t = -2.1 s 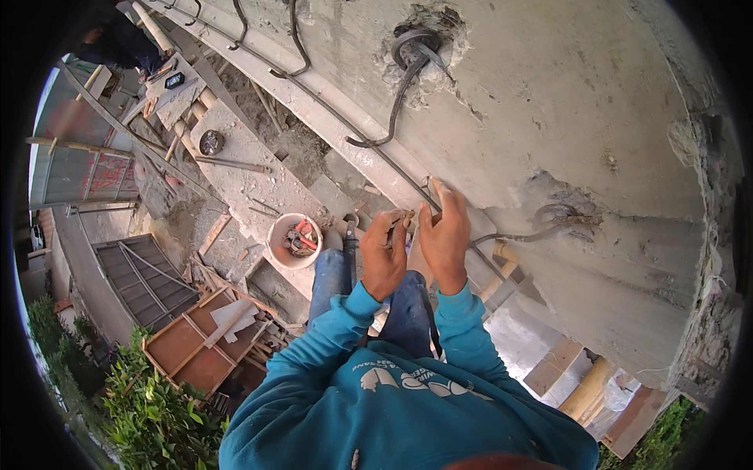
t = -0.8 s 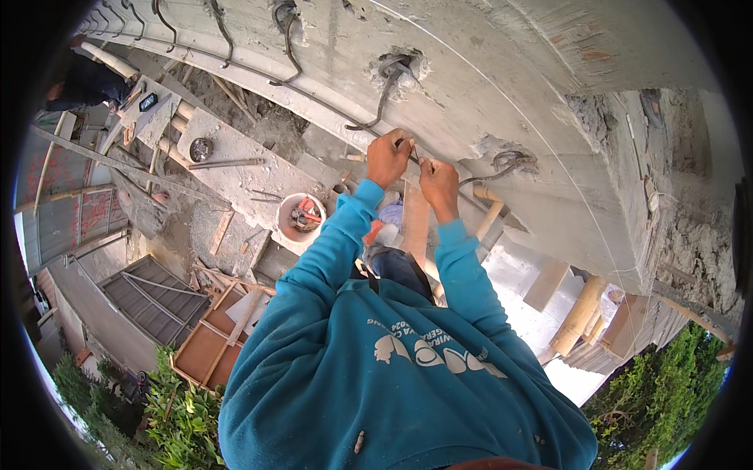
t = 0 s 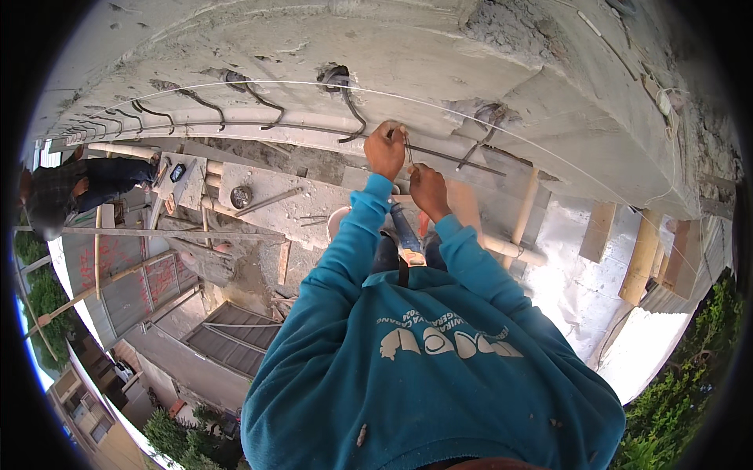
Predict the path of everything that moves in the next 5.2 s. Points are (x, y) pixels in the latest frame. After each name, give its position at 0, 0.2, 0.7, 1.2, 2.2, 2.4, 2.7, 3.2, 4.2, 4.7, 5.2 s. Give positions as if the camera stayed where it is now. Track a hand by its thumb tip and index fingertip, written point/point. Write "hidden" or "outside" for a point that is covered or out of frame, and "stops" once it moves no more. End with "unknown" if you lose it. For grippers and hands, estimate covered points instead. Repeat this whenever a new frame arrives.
left hand: (400, 128)/(401, 129) (399, 130)/(401, 132) (404, 133)/(401, 131) (403, 155)/(403, 152) (399, 160)/(402, 152) (392, 155)/(397, 146) (396, 147)/(397, 140) (422, 153)/(417, 151) (406, 148)/(406, 150) (425, 146)/(417, 145) (398, 147)/(401, 167)
right hand: (412, 171)/(412, 172) (402, 175)/(404, 173) (390, 170)/(392, 167) (416, 155)/(418, 148) (416, 138)/(424, 144) (420, 141)/(428, 147) (418, 155)/(416, 163) (401, 160)/(392, 154) (426, 147)/(428, 159) (402, 155)/(393, 152) (430, 136)/(432, 147)

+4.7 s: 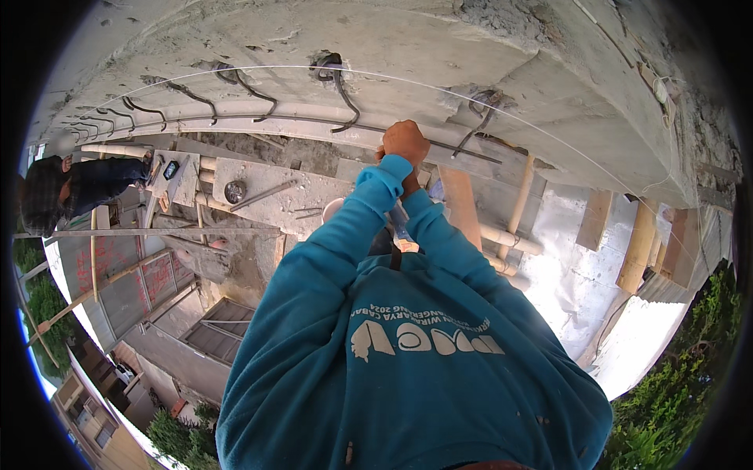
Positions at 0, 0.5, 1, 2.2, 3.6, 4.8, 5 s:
left hand: (418, 137)/(409, 137) (390, 140)/(394, 160) (412, 134)/(405, 136) (408, 133)/(400, 131) (404, 135)/(410, 141) (411, 126)/(414, 140) (412, 124)/(414, 135)
right hand: (394, 147)/(386, 145) (422, 127)/(425, 138) (396, 155)/(403, 153) (412, 133)/(409, 138) (408, 132)/(415, 132) (447, 148)/(441, 136) (444, 153)/(438, 141)

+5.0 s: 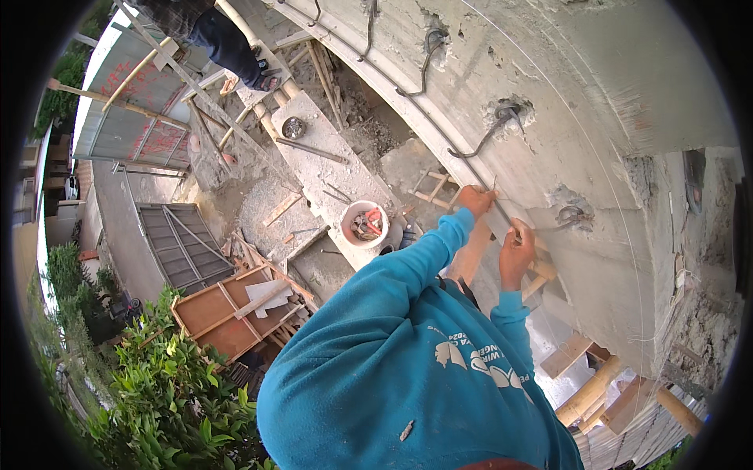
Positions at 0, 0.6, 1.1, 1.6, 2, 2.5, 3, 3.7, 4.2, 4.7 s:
cigarette: hidden hidden (500, 265) (500, 263) (501, 260) (501, 257) (499, 258) (496, 259) (491, 252) (477, 247)
left hand: (498, 194)/(492, 202) (495, 189)/(488, 200) (443, 175)/(445, 180) (418, 137)/(423, 138) (422, 138)/(424, 139) (415, 135)/(424, 139) (415, 107)/(416, 116) (389, 109)/(399, 107) (389, 105)/(398, 104) (388, 103)/(399, 108)
right hand: (511, 231)/(514, 220) (504, 242)/(505, 230) (508, 257)/(507, 246) (510, 269)/(508, 261) (494, 250)/(492, 243) (496, 251)/(493, 244) (502, 256)/(500, 249) (490, 249)/(489, 241) (486, 244)/(484, 237) (482, 242)/(480, 236)

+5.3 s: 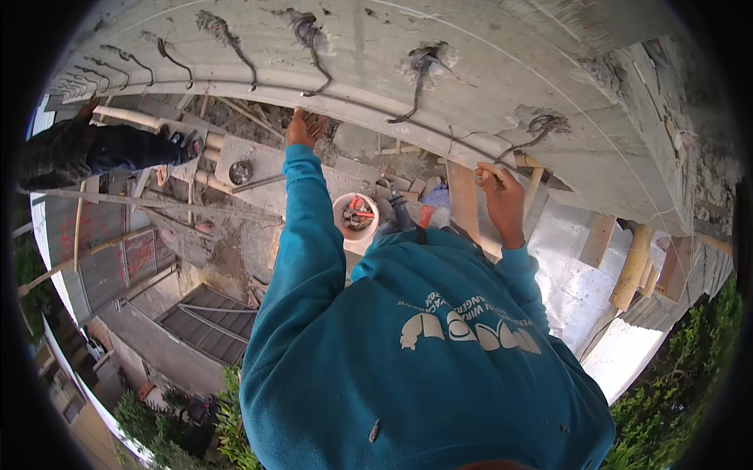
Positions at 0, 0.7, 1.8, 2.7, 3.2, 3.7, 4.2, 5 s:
cigarette: (482, 174) (462, 177) (306, 163) (294, 153) (298, 152) (302, 137) (266, 160) (221, 119)
left hand: (296, 108)/(308, 108) (366, 273)/(369, 276) (323, 281)/(329, 279) (424, 337)/(435, 340) (411, 355)/(424, 358) (351, 309)/(364, 314) (262, 205)/(285, 203) (185, 244)/(192, 236)
right hand: (487, 176)/(482, 167) (461, 174)/(456, 168) (303, 161)/(300, 162) (294, 156)/(295, 153) (298, 154)/(300, 151) (300, 136)/(301, 137) (261, 157)/(268, 161) (219, 120)/(223, 125)

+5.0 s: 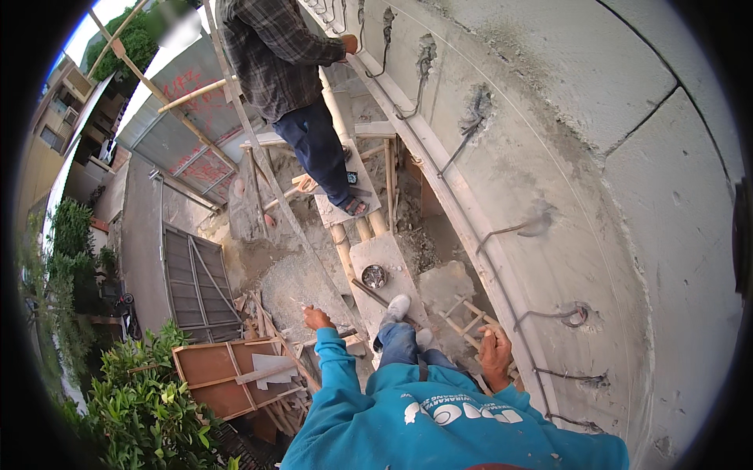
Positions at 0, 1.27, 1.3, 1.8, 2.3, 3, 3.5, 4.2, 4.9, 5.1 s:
thin metal tie wire: hidden hidden hidden (519, 359) (510, 362) (504, 353) (499, 346) (497, 341) (487, 338) (489, 344)
cigarette: (487, 329) hidden hidden hidden hidden hidden hidden (502, 342) (496, 346) (494, 348)
left hand: (303, 305)/(311, 302) (451, 313)/(459, 307) (453, 317)/(467, 310) (519, 358)/(521, 355) (534, 312)/(531, 306) (502, 260)/(502, 257) (503, 338)/(505, 336) (501, 335)/(505, 330) (495, 336)/(492, 332) (491, 343)/(492, 338)
right hand: (488, 331)/(481, 332) (510, 315)/(502, 307) (514, 321)/(508, 313) (513, 366)/(507, 361) (498, 367)/(505, 358) (467, 389)/(467, 381) (493, 357)/(502, 348) (491, 349)/(494, 343) (483, 347)/(486, 342) (486, 352)/(489, 348)

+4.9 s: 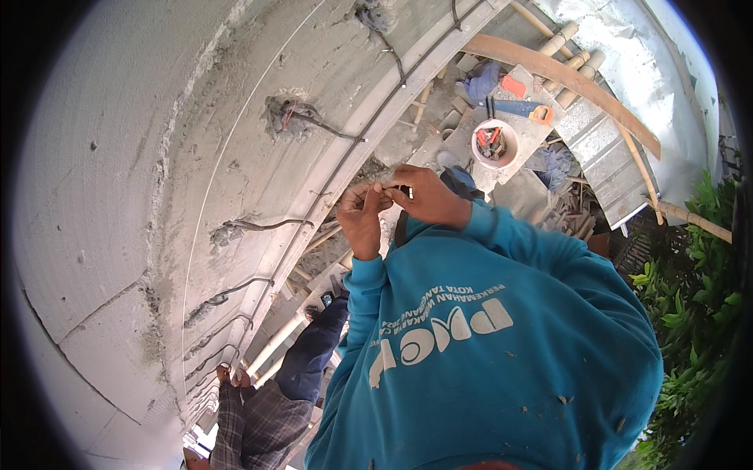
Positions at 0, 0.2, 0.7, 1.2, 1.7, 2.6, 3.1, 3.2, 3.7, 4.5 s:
thin metal tie wire: (384, 190) (388, 185) (390, 188) (407, 146) (414, 128) (423, 102) (424, 107) (423, 107) (422, 104) hidden
cigarette: (388, 177) (390, 178) (397, 179) (429, 142) (455, 96) (431, 84) (422, 87) (421, 87) (419, 85) hidden
left hand: (376, 185)/(376, 185) (386, 186)/(383, 180) (382, 181)/(382, 178) (403, 149)/(406, 146) (414, 99)/(413, 102) (407, 104)/(407, 102) (409, 102)/(409, 99) (409, 102)/(409, 98) (413, 103)/(415, 96) (412, 105)/(416, 99)
right hand: (396, 192)/(389, 188) (399, 186)/(393, 181) (402, 191)/(394, 182) (436, 153)/(427, 144) (469, 106)/(461, 97) (435, 90)/(427, 86) (421, 89)/(419, 88) stops

